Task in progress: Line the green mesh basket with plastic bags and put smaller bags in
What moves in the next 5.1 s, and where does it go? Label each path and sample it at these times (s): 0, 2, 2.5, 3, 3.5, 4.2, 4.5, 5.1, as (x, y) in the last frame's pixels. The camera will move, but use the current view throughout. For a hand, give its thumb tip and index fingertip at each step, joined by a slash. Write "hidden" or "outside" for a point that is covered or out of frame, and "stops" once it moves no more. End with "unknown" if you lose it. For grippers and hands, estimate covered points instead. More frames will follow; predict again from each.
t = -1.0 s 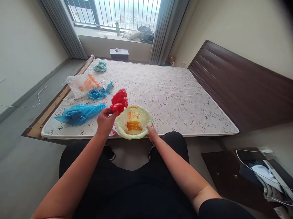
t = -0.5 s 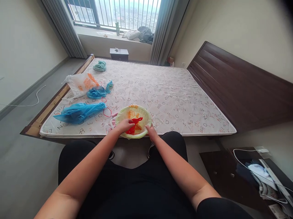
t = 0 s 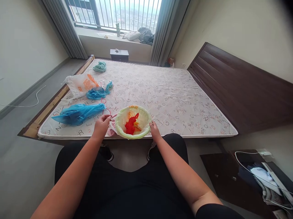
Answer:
left hand: (111, 117)/(112, 117) (123, 114)/(122, 116) (122, 115)/(121, 116) (104, 125)/(104, 128) (114, 132)/(121, 135) (122, 131)/(118, 129) (121, 130)/(119, 129) (127, 133)/(126, 131)
right hand: (150, 122)/(149, 120) (142, 113)/(142, 111) (144, 111)/(144, 111) (160, 125)/(159, 126) (154, 130)/(149, 131) (151, 130)/(154, 129) (150, 129)/(154, 127) (145, 132)/(148, 133)

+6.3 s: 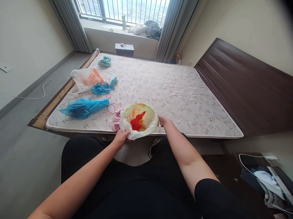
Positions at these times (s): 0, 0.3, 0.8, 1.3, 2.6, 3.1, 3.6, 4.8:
small red plastic bag: (137, 122) (137, 122) (137, 122) (137, 122) (134, 129) (134, 133) (134, 132) (140, 119)
white plastic bag with orange print: (139, 121) (139, 121) (139, 121) (137, 122) (136, 135) (136, 138) (135, 134) (136, 116)
green mesh basket: (140, 120) (140, 120) (140, 120) (140, 120) (137, 131) (138, 135) (138, 135) (144, 118)
left hand: (133, 130)/(130, 128) (132, 131)/(129, 130) (131, 132)/(130, 130) (131, 132)/(130, 132) (127, 115)/(128, 117) (127, 123)/(129, 125) (118, 116)/(118, 117) (112, 111)/(115, 112)
right hand: (153, 114)/(154, 116) (154, 110)/(154, 111) (154, 114)/(154, 113) (149, 112)/(149, 112) (148, 118)/(146, 119) (147, 120)/(145, 121) (147, 121)/(146, 122) (156, 119)/(156, 113)

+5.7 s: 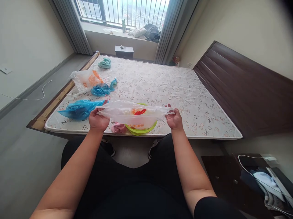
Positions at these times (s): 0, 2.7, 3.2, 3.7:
white plastic bag with orange print: (136, 114) (139, 120) (141, 117) (140, 117)
left hand: (97, 108)/(98, 111) (125, 110)/(120, 109) (141, 121)/(141, 112) (141, 118)/(143, 118)
right hand: (175, 108)/(175, 110) (161, 104)/(155, 110) (145, 106)/(144, 107) (138, 109)/(135, 110)

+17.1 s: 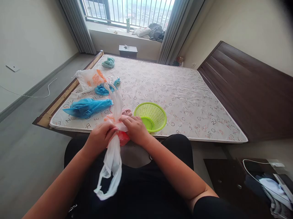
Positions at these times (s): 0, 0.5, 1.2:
white plastic bag with orange print: (116, 131) (125, 135) (129, 138)
left hand: (115, 129)/(114, 132) (104, 130)/(106, 130) (118, 138)/(122, 133)
right hand: (123, 127)/(119, 121) (142, 128)/(138, 126) (140, 144)/(137, 125)

